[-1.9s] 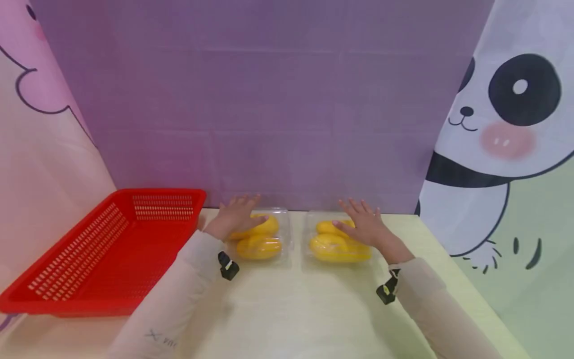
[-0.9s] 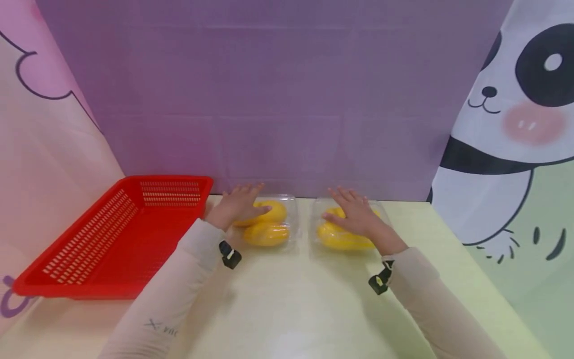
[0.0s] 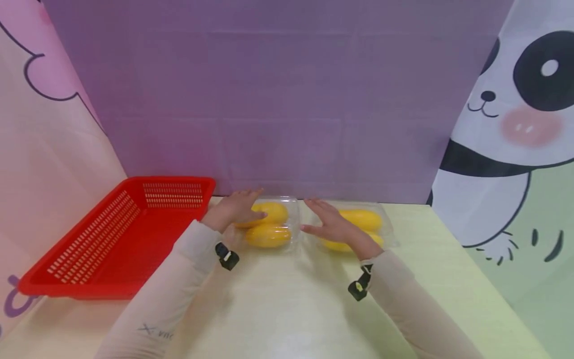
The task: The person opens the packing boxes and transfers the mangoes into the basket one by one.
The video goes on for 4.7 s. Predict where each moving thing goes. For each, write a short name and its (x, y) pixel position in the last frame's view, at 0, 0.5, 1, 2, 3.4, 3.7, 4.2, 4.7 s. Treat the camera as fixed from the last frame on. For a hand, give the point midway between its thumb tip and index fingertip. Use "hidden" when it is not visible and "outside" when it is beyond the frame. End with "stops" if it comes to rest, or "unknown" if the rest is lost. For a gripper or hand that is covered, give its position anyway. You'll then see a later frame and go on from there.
left hand: (266, 203) (263, 206) (261, 209) (254, 220) (250, 226) stops
right hand: (305, 213) (299, 215) (296, 215) (298, 226) (299, 233) (299, 232) (297, 234) (295, 237)

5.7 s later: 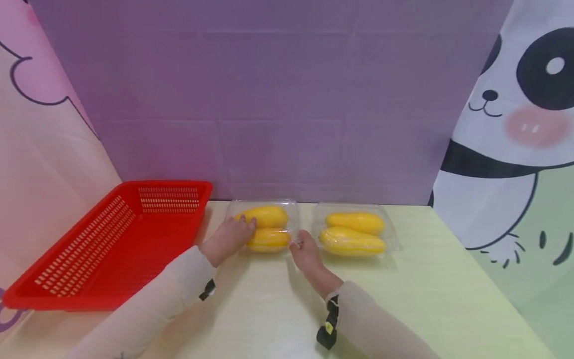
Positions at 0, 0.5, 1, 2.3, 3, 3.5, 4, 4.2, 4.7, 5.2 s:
left hand: (248, 233) (249, 234) (254, 229) (286, 231) (292, 230) (293, 226) (294, 226) (293, 227) (292, 232) (294, 234)

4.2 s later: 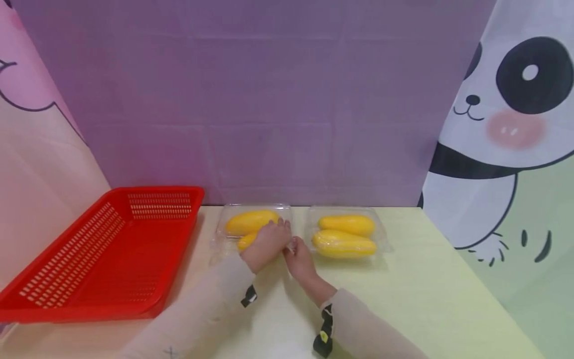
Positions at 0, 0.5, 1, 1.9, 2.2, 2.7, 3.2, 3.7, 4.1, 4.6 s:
left hand: (286, 231) (285, 236) (287, 237) (288, 234) (288, 234) (286, 227) (282, 225) (276, 221) (274, 217) (271, 199)

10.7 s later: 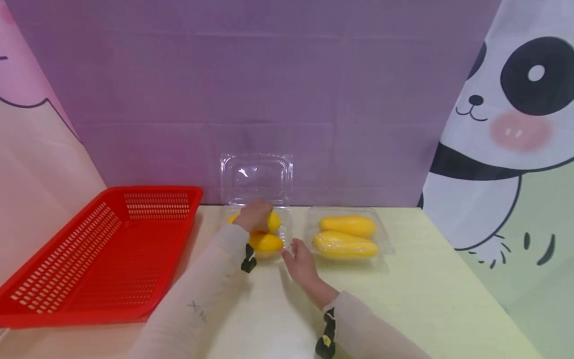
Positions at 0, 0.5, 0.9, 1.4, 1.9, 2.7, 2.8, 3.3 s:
large yellow mango: (254, 221) (254, 222) (254, 220) (255, 218) (252, 215) (248, 209) (247, 208) (241, 207)
left hand: (272, 223) (272, 223) (271, 220) (273, 219) (270, 215) (266, 209) (266, 209) (256, 207)

